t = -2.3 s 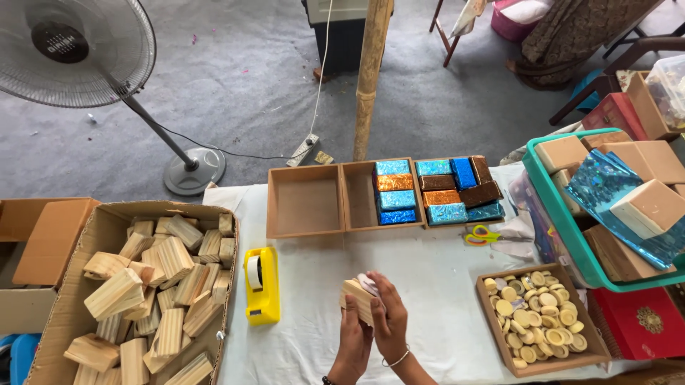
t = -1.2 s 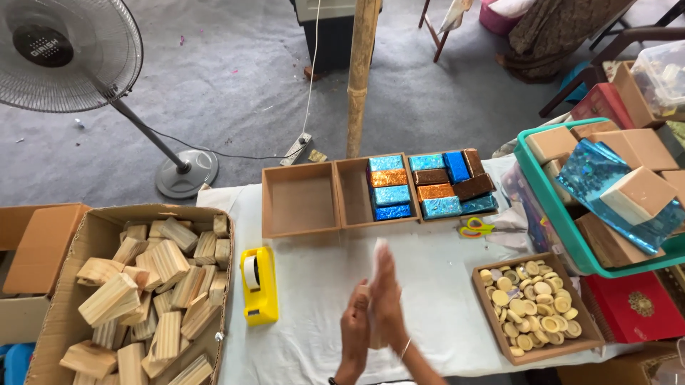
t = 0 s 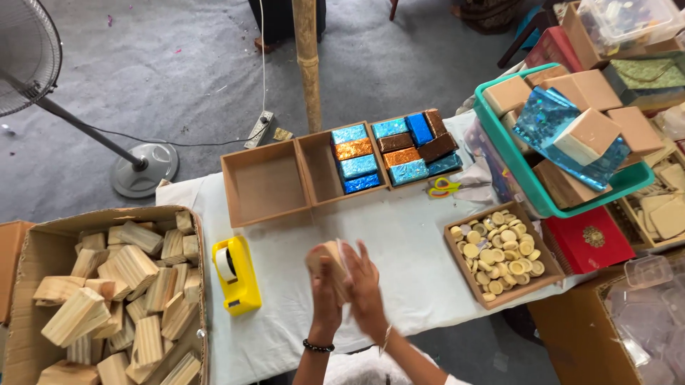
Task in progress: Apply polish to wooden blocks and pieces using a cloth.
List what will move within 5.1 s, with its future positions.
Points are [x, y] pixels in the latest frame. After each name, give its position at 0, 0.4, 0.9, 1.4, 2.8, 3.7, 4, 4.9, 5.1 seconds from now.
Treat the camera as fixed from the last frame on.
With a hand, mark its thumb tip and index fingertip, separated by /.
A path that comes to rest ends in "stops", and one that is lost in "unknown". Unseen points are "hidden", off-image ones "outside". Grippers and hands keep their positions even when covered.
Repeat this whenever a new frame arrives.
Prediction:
small wooden box with swivel lid: [332, 267] [326, 269] [349, 295] [322, 275] [348, 272] [338, 279] [343, 278] [314, 289] [318, 291]
white polishing cloth: [342, 257] [337, 267] [337, 255] [340, 270] [366, 244] [347, 263] [359, 259] [332, 289] [312, 274]
left hand: [319, 263]/[327, 249] [303, 258]/[314, 246] [341, 283]/[336, 264] [303, 264]/[310, 257] [355, 284]/[343, 271] [351, 290]/[342, 277] [353, 289]/[343, 272] [292, 268]/[302, 259] [304, 277]/[323, 251]
right hand: [343, 281]/[355, 243] [330, 297]/[345, 250] [339, 260]/[332, 245] [334, 296]/[350, 260] [370, 258]/[372, 236] [352, 277]/[344, 245] [363, 275]/[364, 244] [344, 288]/[334, 270] [315, 280]/[308, 253]

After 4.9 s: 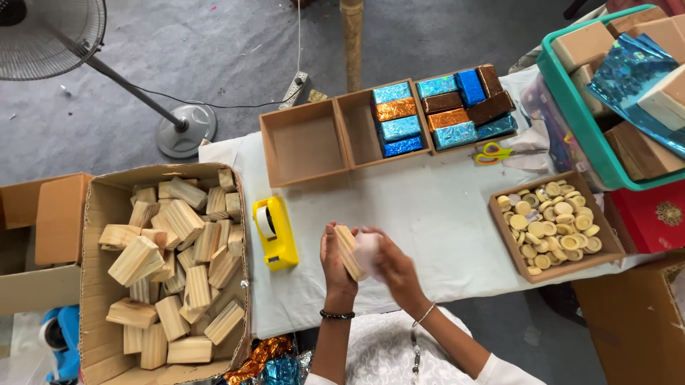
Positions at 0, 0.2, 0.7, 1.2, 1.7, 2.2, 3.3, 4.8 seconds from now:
small wooden box with swivel lid: [348, 251] [352, 253] [332, 237] [376, 264] [366, 266] [375, 273] [383, 229] [377, 268]
white polishing cloth: [366, 251] [347, 236] [339, 255] [396, 180] [370, 251] [386, 253] [394, 261] [402, 201]
left hand: [326, 230]/[336, 222] [338, 239]/[358, 215] [297, 229]/[326, 214] [348, 240]/[379, 244] [347, 248]/[371, 249] [361, 250]/[385, 258] [374, 230]/[385, 230] [355, 252]/[381, 254]
right hand: [378, 251]/[369, 233] [349, 242]/[343, 215] [342, 266]/[336, 236] [398, 183]/[397, 180] [374, 295]/[361, 265] [388, 280]/[370, 267] [391, 270]/[396, 269] [413, 213]/[410, 195]

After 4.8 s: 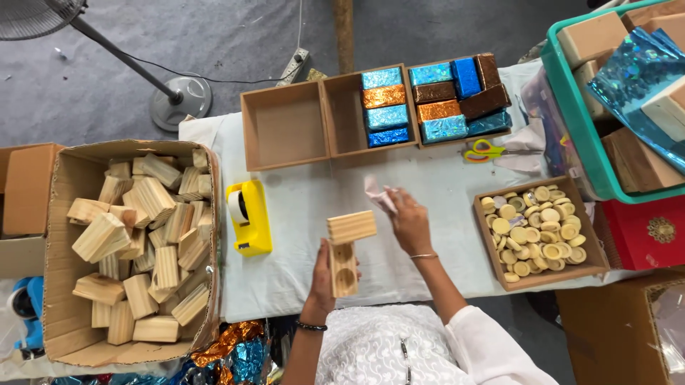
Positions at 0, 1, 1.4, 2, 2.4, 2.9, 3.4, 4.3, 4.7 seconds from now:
small wooden box with swivel lid: [345, 259] [362, 272] [365, 262] [358, 280] [349, 284] [334, 292] [313, 251] [321, 247] [320, 243]
white polishing cloth: [379, 195] [387, 244] [409, 230] [390, 218] [367, 238] [364, 294] [401, 238] [324, 237] [324, 236]
left hand: [324, 241]/[352, 246] [351, 249]/[370, 246] [344, 243]/[362, 246] [341, 262]/[366, 261] [326, 257]/[354, 261] [346, 285]/[326, 266] [313, 272]/[290, 268] [306, 245]/[326, 236] [307, 241]/[330, 240]
right hand: [388, 207]/[387, 188] [376, 207]/[376, 226] [439, 205]/[416, 190] [393, 214]/[385, 219] [381, 216]/[331, 230] [383, 306]/[336, 285] [397, 245]/[387, 241] [317, 256]/[321, 243] [334, 249]/[337, 245]

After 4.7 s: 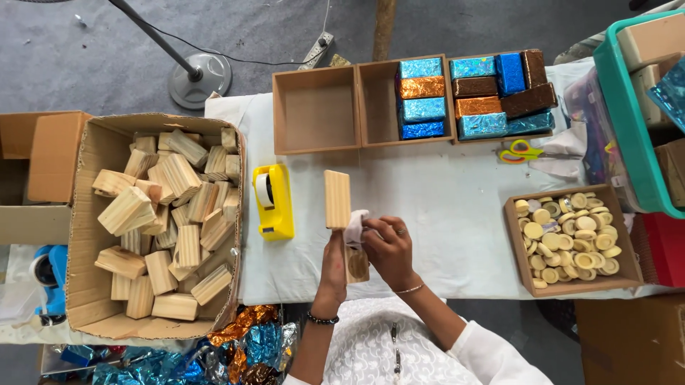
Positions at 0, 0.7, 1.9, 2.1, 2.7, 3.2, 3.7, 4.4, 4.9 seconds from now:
small wooden box with swivel lid: [348, 233] [344, 226] [370, 226] [372, 229] [376, 233] [369, 232] [367, 231] [358, 228] [374, 234]
white polishing cloth: [355, 227] [379, 242] [382, 241] [381, 238] [383, 246] [374, 241] [373, 239] [364, 239] [375, 246]
left hand: [336, 231]/[358, 231] [340, 225]/[358, 214] [354, 227]/[379, 216] [359, 228]/[381, 223] [365, 230]/[385, 232] [359, 231]/[377, 230] [358, 232]/[377, 233] [345, 223]/[367, 228] [364, 228]/[373, 228]
right hand: [364, 240]/[369, 237] [381, 248]/[378, 250] [399, 239]/[387, 235] [385, 239]/[387, 226] [398, 243]/[387, 236] [380, 252]/[377, 240] [372, 252]/[375, 243] [384, 246]/[370, 243] [376, 246]/[377, 249]

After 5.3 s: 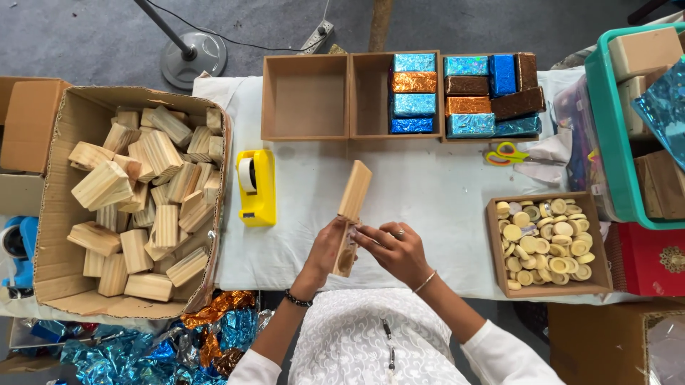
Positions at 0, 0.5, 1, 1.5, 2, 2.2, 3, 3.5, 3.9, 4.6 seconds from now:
small wooden box with swivel lid: [349, 222] [361, 221] [352, 218] [350, 217] [341, 209] [343, 210] [345, 210] [352, 214] [359, 216] [362, 218]
white polishing cloth: [352, 234] [360, 233] [355, 226] [351, 250] [348, 245] [347, 248] [351, 245] [359, 245] [366, 243] [381, 244]
left hand: [337, 216]/[356, 222] [354, 215]/[365, 216] [344, 214]/[356, 211] [339, 209]/[355, 210] [330, 206]/[350, 211] [328, 204]/[349, 211] [332, 208]/[348, 203] [341, 210]/[354, 200] [351, 214]/[362, 201] [353, 218]/[369, 217]
right hand: [367, 237]/[354, 230] [365, 236]/[364, 227] [356, 232]/[357, 220] [352, 256]/[352, 247] [354, 252]/[354, 237] [353, 255]/[346, 245] [357, 252]/[354, 242] [362, 247]/[364, 250] [361, 254]/[367, 240] [391, 247]/[390, 241]

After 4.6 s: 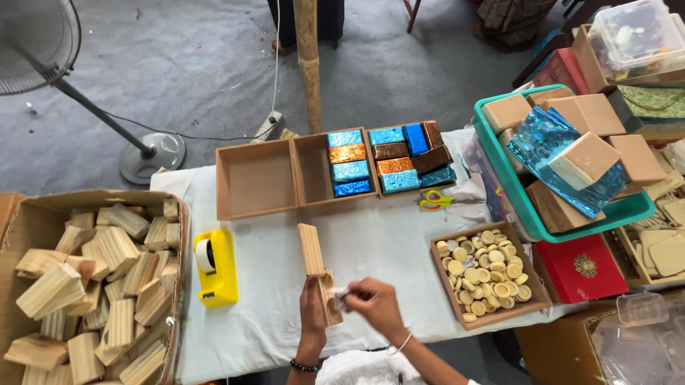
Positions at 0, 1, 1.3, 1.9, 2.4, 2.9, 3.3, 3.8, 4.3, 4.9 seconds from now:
small wooden box with swivel lid: [320, 276] [330, 300] [336, 302] [338, 304] [337, 309] [339, 343] [331, 338] [337, 301] [309, 282] [289, 277]
white polishing cloth: [340, 297] [368, 258] [350, 272] [345, 270] [352, 262] [359, 279] [340, 280] [363, 273] [322, 274] [308, 274]
left hand: [310, 276]/[327, 273] [319, 296]/[342, 292] [324, 300]/[348, 296] [323, 301]/[345, 306] [325, 302]/[347, 305] [336, 320]/[349, 326] [327, 317]/[343, 329] [337, 311]/[331, 291] [321, 285]/[316, 274] [300, 279]/[296, 275]
right hand: [350, 299]/[349, 293] [363, 267]/[366, 254] [349, 266]/[346, 255] [342, 282]/[343, 269] [340, 288]/[343, 278] [306, 294]/[312, 272] [332, 258]/[329, 271] [369, 254]/[358, 253] [324, 275]/[309, 251] [301, 280]/[299, 276]

